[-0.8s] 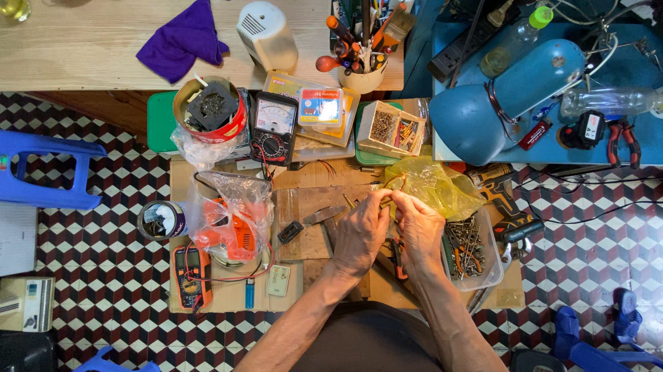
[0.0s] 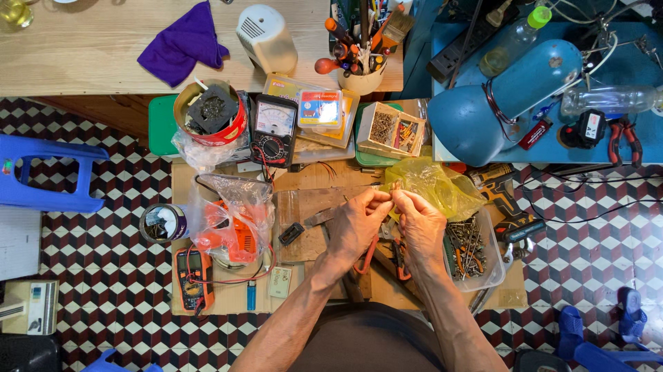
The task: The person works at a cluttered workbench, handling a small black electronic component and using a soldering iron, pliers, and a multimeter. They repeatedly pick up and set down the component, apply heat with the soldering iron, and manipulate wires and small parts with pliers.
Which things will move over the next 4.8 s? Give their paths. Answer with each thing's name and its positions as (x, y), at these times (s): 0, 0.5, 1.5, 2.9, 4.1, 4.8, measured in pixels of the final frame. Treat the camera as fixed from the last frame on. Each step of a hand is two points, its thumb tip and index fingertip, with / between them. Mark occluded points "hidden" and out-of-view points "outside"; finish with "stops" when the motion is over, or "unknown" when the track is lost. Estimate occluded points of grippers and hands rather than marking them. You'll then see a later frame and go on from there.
small bundle of thin orange wires: (393, 189) (384, 187) (407, 191) (399, 196) (404, 190) (402, 202)
right hand: (398, 195)/(394, 191) (429, 190)/(415, 193) (410, 199)/(404, 198) (407, 199)/(411, 192) (425, 207)/(420, 204) (418, 209)/(415, 207)

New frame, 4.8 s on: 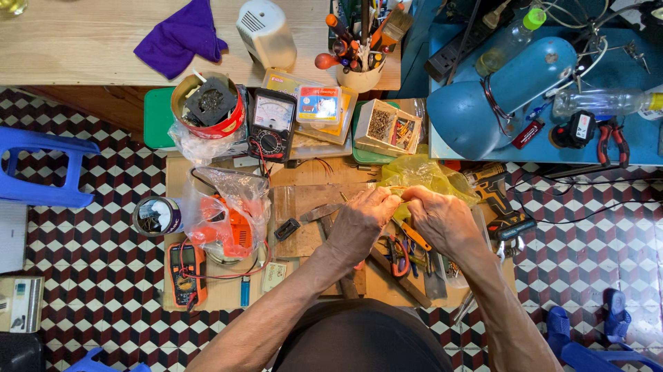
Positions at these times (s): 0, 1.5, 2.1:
right hand: (415, 204)/(411, 203) (413, 194)/(406, 195) (421, 193)/(401, 187)

